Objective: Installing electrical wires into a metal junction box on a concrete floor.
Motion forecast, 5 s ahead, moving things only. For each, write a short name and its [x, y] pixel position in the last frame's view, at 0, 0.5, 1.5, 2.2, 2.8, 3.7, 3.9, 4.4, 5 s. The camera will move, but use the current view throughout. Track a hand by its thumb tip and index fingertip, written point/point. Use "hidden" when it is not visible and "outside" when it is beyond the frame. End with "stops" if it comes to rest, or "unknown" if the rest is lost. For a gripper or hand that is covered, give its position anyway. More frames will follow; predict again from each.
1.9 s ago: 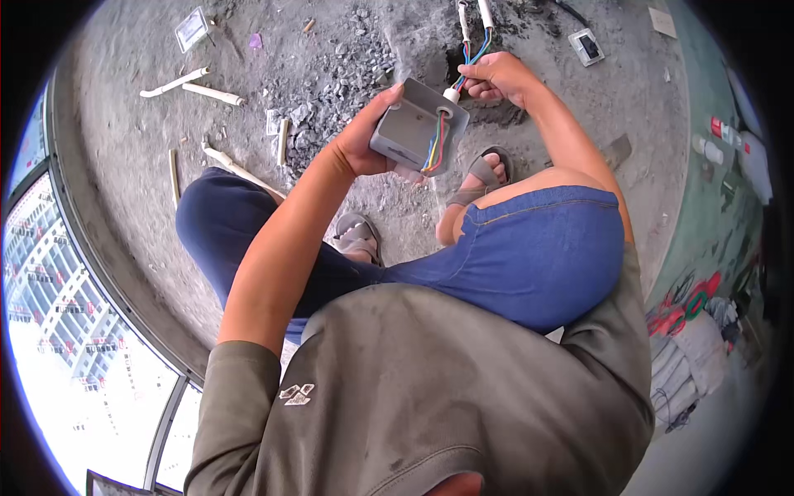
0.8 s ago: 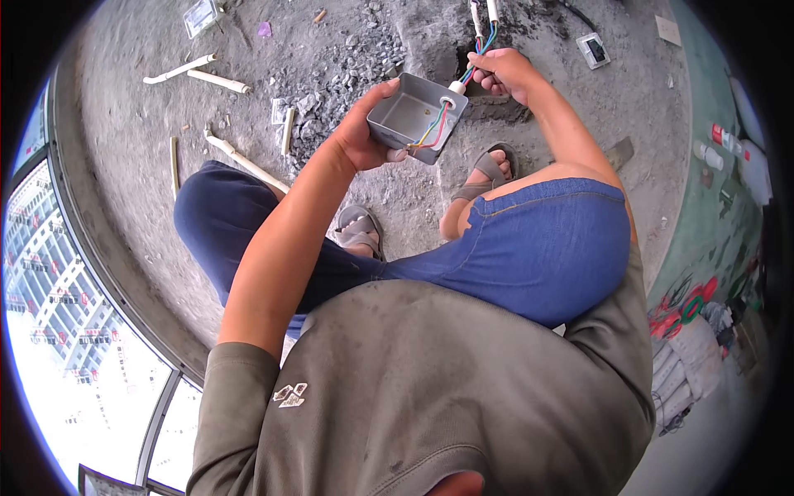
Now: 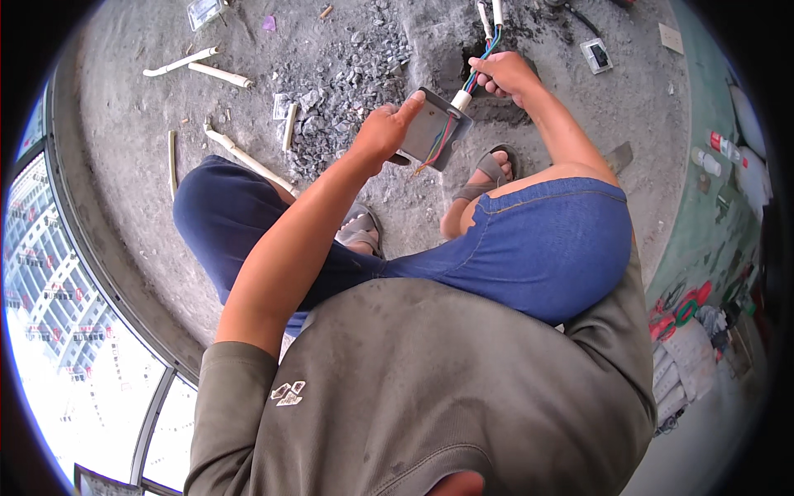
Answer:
left hand: [424, 95]/[417, 122] [409, 86]/[428, 118] [389, 90]/[447, 110] [446, 151]/[439, 93] [424, 97]/[445, 114] [434, 104]/[442, 113] [418, 89]/[445, 107] [405, 81]/[451, 103] [440, 103]/[444, 112]
right hand: [472, 62]/[477, 74] [475, 62]/[480, 76] [475, 55]/[475, 68] [468, 65]/[473, 76] [478, 67]/[480, 78] [476, 76]/[468, 73] [482, 80]/[473, 74] [471, 72]/[465, 67] [475, 67]/[470, 79]

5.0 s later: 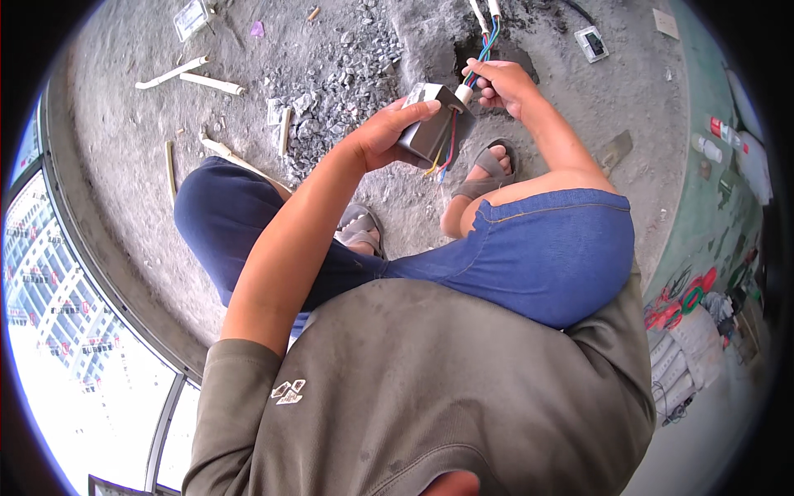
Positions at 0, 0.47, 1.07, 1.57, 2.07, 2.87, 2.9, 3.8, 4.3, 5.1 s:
gray metal junction box: [435, 125] [440, 129] [437, 126] [435, 126] [437, 125] [437, 120] [437, 120] [433, 128] [432, 126] [405, 116]
left hand: [433, 103]/[439, 111] [440, 102]/[456, 118] [444, 106]/[443, 111] [433, 98]/[446, 115] [440, 94]/[445, 111] [458, 140]/[426, 93] [459, 136]/[430, 97] [440, 112]/[435, 110] [417, 95]/[441, 113] [372, 88]/[393, 102]

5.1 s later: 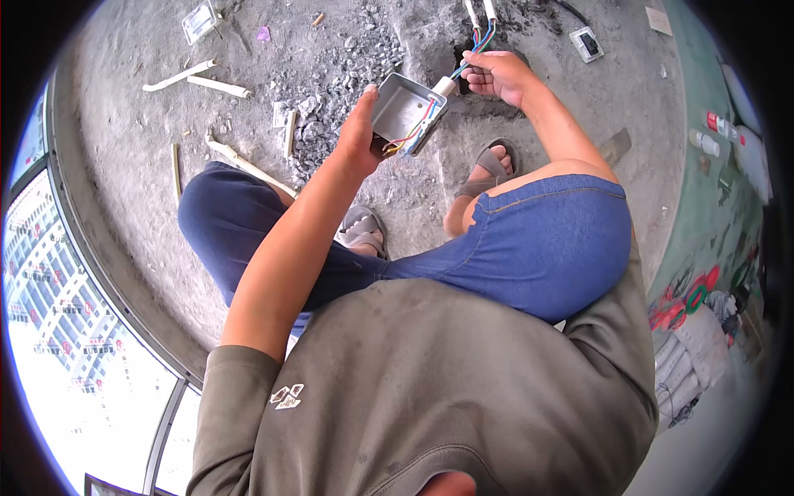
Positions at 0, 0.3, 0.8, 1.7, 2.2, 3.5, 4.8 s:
gray metal junction box: [407, 115] [410, 117] [395, 105] [399, 100] [415, 97] [449, 107] [486, 101]
bundle of colored electrical wires: [462, 68] [465, 69] [454, 72] [454, 74] [434, 104] [481, 61] [488, 107]
left hand: [375, 88]/[396, 102] [368, 97]/[393, 111] [351, 76]/[375, 88] [373, 71]/[389, 90] [377, 79]/[418, 98] [425, 83]/[434, 102] [470, 82]/[457, 103]
right hand: [466, 53]/[466, 64] [463, 57]/[471, 70] [468, 64]/[464, 59] [465, 64]/[465, 61] [470, 58]/[466, 50] [481, 52]/[474, 64] [449, 126]/[445, 135]

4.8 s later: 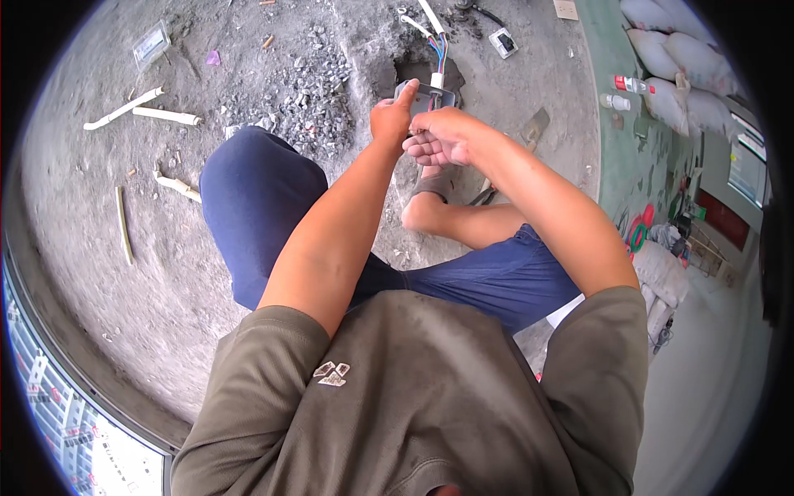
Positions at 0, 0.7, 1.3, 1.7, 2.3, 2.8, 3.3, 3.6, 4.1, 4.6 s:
gray metal junction box: [427, 102] [420, 106] [411, 110] [410, 109] [412, 111] [407, 110] [410, 107] [409, 107] [416, 112] [408, 115]
bundle of colored electrical wires: [438, 103] [433, 105] [426, 106] [426, 103] [423, 107] stops
left hand: [414, 86]/[398, 108] [434, 121]/[405, 111] [425, 124]/[405, 110] [422, 123]/[400, 110] [417, 133]/[389, 116] [413, 128]/[387, 117] [412, 127]/[387, 117] [412, 127]/[388, 117] [421, 125]/[398, 116] [403, 101]/[393, 117]
right hand: [407, 123]/[403, 133] [409, 136]/[418, 157] [429, 112]/[435, 111] [425, 111]/[428, 117] [423, 110]/[426, 117] [415, 112]/[418, 117] [416, 112]/[418, 119] [421, 109]/[421, 116] [425, 98]/[431, 108] [454, 48]/[452, 56]

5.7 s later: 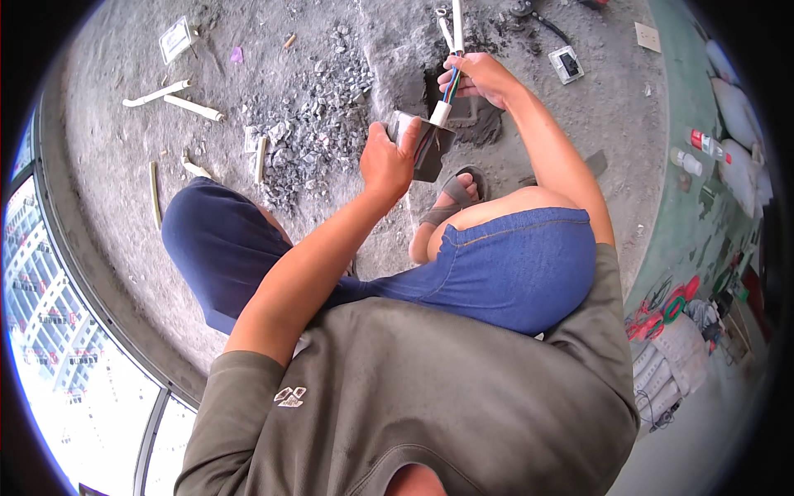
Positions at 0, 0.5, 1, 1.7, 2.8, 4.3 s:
gray metal junction box: [422, 145] [435, 141] [447, 138] [443, 140] [463, 137] [459, 120]
bundle of colored electrical wires: [450, 88] [441, 132] [450, 134] [449, 130] [465, 130] [460, 117]
long curved white conduit pipe: [458, 24] [458, 24] [458, 24] [456, 12] outside [455, 6]
left hand: [415, 122]/[386, 133] [406, 102]/[420, 127] [415, 101]/[425, 125] [409, 106]/[421, 131] [437, 97]/[436, 128] [429, 85]/[444, 119]
right hand: [450, 58]/[445, 68] [456, 56]/[442, 65] [458, 59]/[448, 71] [434, 20]/[433, 42] [439, 31]/[447, 42] [439, 26]/[436, 40]

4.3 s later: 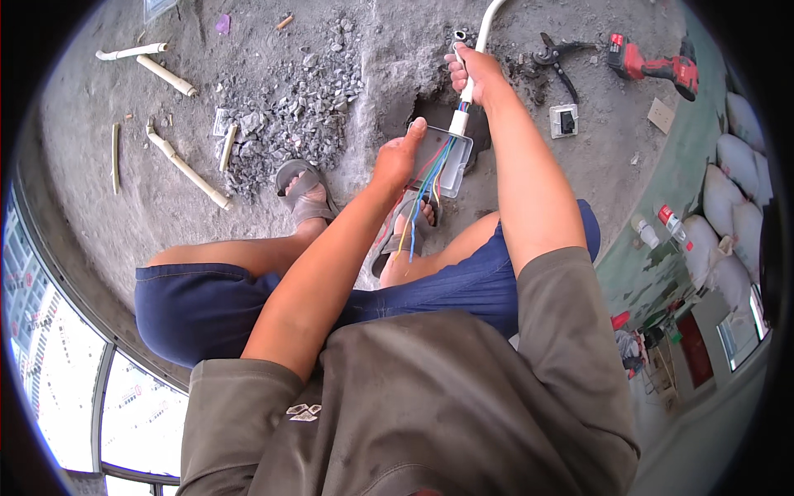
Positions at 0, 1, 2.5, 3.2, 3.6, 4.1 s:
left hand: [422, 119]/[425, 151] [436, 128]/[419, 151] [426, 115]/[439, 142] [427, 127]/[441, 140] [444, 132]/[424, 138] [447, 145]/[445, 145]
right hand: [455, 46]/[446, 59] [458, 46]/[450, 60] [453, 47]/[454, 63] [445, 66]/[455, 82] [446, 66]/[456, 83] [445, 58]/[457, 77]

